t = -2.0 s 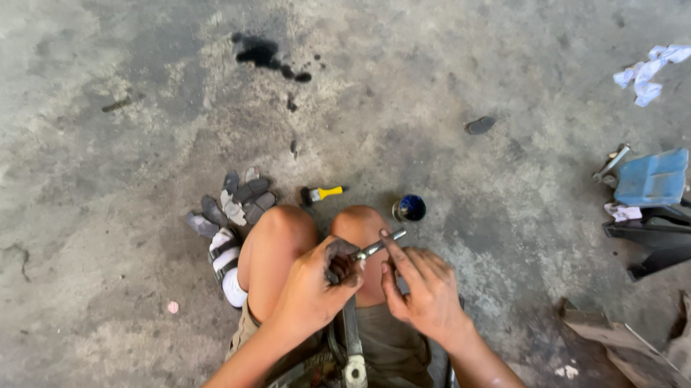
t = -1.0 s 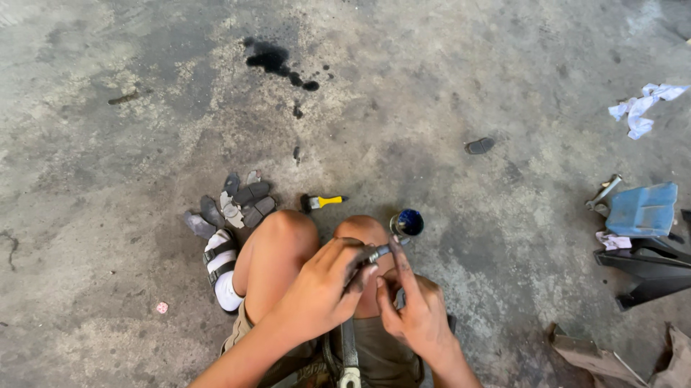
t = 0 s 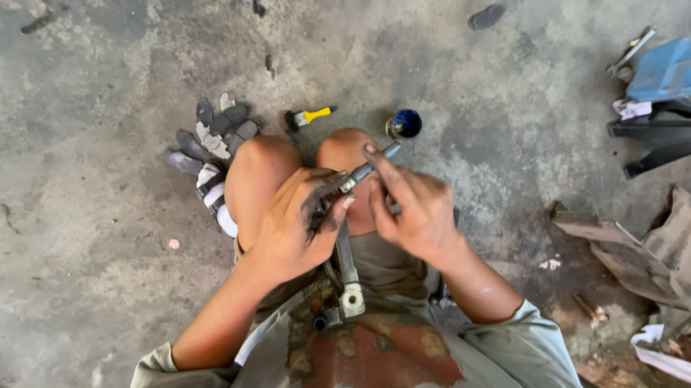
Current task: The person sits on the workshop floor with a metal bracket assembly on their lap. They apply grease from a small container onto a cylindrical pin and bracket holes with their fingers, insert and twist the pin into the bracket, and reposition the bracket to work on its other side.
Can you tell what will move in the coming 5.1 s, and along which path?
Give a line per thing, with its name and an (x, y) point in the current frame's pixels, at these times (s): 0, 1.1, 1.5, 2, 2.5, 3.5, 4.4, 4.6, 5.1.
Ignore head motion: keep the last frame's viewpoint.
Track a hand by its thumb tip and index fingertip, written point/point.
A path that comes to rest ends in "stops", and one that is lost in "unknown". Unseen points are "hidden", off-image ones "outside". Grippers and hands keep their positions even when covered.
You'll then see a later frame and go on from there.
cylindrical metal slide pin: (368, 168) (360, 150) (350, 141) (355, 138) (371, 156) (358, 169) (343, 146) (337, 148) (335, 146)
left hand: (347, 202)/(338, 180) (322, 167)/(326, 164) (310, 155)/(322, 163) (313, 156)/(326, 166) (339, 192)/(331, 175) (334, 197)/(320, 179) (312, 166)/(302, 160) (312, 174)/(299, 166) (300, 162)/(304, 163)
right hand: (377, 183)/(378, 146) (355, 184)/(348, 152) (369, 164)/(347, 143) (392, 151)/(384, 133) (422, 209)/(352, 163) (374, 208)/(363, 168) (358, 177)/(346, 149) (367, 171)/(361, 135) (373, 159)/(362, 130)

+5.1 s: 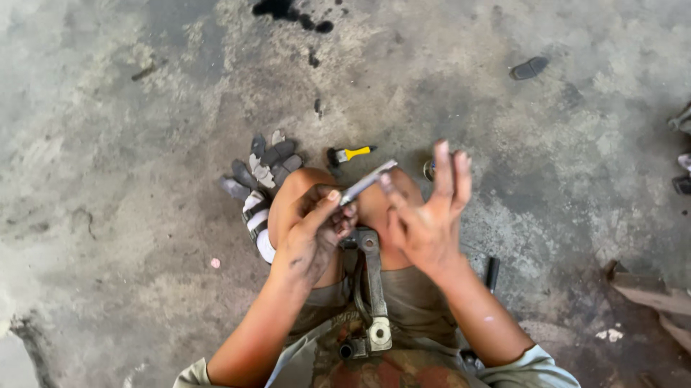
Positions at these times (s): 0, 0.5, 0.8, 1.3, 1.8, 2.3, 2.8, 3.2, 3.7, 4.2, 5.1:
cylindrical metal slide pin: (366, 182) (346, 161) (344, 174) (355, 171) (376, 161) (345, 148) (349, 152) (352, 165) (359, 163) (366, 167) (355, 171)
left hand: (332, 195)/(336, 197) (324, 182)/(326, 184) (317, 182)/(321, 189) (338, 195)/(336, 193) (357, 191)/(360, 187) (332, 181)/(334, 184) (335, 187)/(335, 190) (335, 190)/(335, 195) (332, 187)/(346, 208) (338, 190)/(348, 218) (341, 208)/(334, 196)
right hand: (401, 196)/(391, 169) (377, 158)/(351, 135) (364, 163)/(355, 153) (385, 159)/(377, 152) (413, 150)/(399, 136) (376, 169)/(351, 149) (375, 146)/(345, 133) (383, 158)/(359, 137) (381, 166)/(352, 157) (386, 171)/(360, 158) (403, 205)/(365, 151)

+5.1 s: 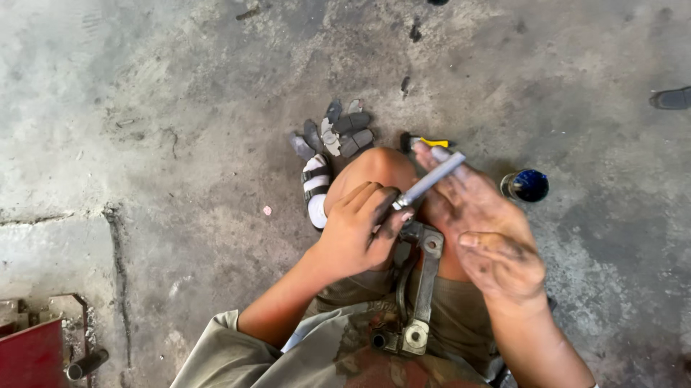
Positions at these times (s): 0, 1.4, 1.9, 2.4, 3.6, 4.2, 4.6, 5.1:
cylindrical metal slide pin: (429, 180) (427, 170) (431, 176) (435, 192) (431, 188) (440, 203) (451, 225) (443, 205)
left hand: (401, 215)/(397, 200) (386, 188)/(397, 210) (406, 214)/(399, 205) (397, 225)/(396, 199) (389, 203)/(394, 228) (413, 232)/(411, 220) (414, 242)/(413, 225) (406, 235)/(401, 206)
right hand: (477, 242)/(451, 168) (437, 199)/(418, 177) (443, 200)/(419, 179) (437, 205)/(417, 182) (454, 196)/(431, 180) (501, 262)/(474, 207) (533, 270)/(500, 218) (452, 234)/(449, 195)

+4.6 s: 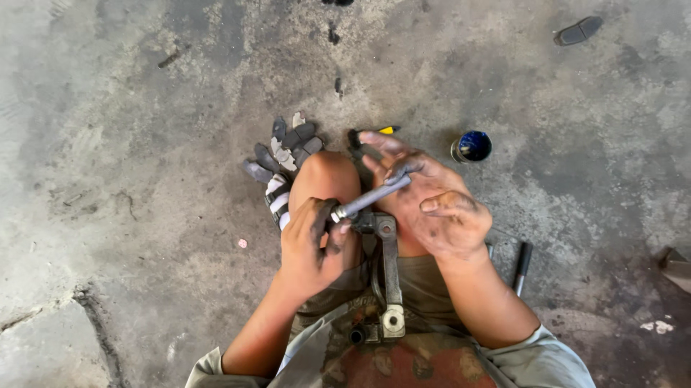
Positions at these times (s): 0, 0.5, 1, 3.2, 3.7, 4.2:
cylindrical metal slide pin: (371, 197) (357, 181) (366, 196) hidden hidden hidden
left hand: (344, 223)/(339, 208) (334, 219)/(319, 193) (339, 229)/(324, 206) unknown
right hand: (435, 213)/(395, 176) (375, 205)/(356, 170) (387, 205)/(369, 182) unknown

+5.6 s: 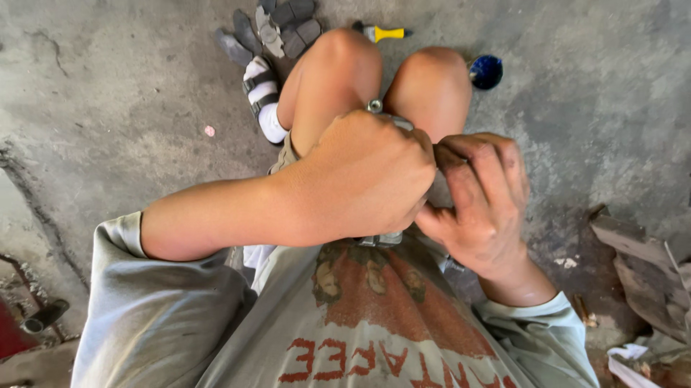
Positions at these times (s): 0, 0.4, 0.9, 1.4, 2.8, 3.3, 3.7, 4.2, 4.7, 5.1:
cylindrical metal slide pin: hidden (413, 209) (356, 239) (338, 234) (295, 244) (289, 244) (286, 245) stops
metal brake caliper bracket: (389, 172) (389, 172) (380, 172) (376, 171) (345, 178) (341, 180) (336, 180) (335, 184) stops
left hand: (407, 186)/(391, 169) (346, 239)/(345, 180) (345, 247)/(345, 222) (339, 248)/(337, 224) (300, 257)/(301, 236) (293, 258)/(294, 235) (287, 259)/(289, 237) (290, 264)/(292, 242) (291, 268)/(292, 244) (290, 267)/(288, 250)
right hand: (414, 176)/(434, 148) (421, 220)/(437, 195) (367, 249)/(382, 221) (349, 248)/(356, 218) (309, 247)/(300, 231) (294, 257)/(290, 230) (290, 260)/(286, 231) (294, 263)/(286, 237) (290, 266)/(283, 239) (288, 267)/(282, 236)

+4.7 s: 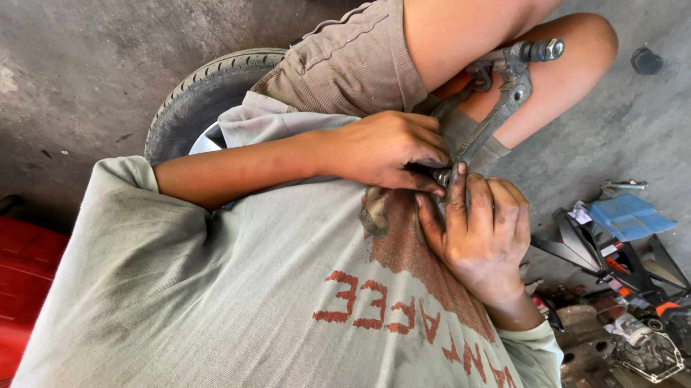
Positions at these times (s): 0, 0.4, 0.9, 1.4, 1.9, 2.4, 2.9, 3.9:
cylindrical metal slide pin: (443, 177) (444, 177) (490, 170) (484, 179) (482, 190) outside outside outside
metal brake caliper bracket: (482, 124) (482, 121) (544, 117) (548, 127) (549, 145) outside outside outside
left hand: (430, 196)/(440, 169) (432, 196)/(433, 174) (465, 126)/(490, 102) (557, 139)/(546, 75) (575, 159)/(564, 118) outside outside outside
right hand: (426, 192)/(460, 165) (423, 192)/(462, 161) (668, 186)/(682, 150) (485, 178)/(474, 167) (622, 227)/(608, 216) (505, 219)/(507, 216) outside outside

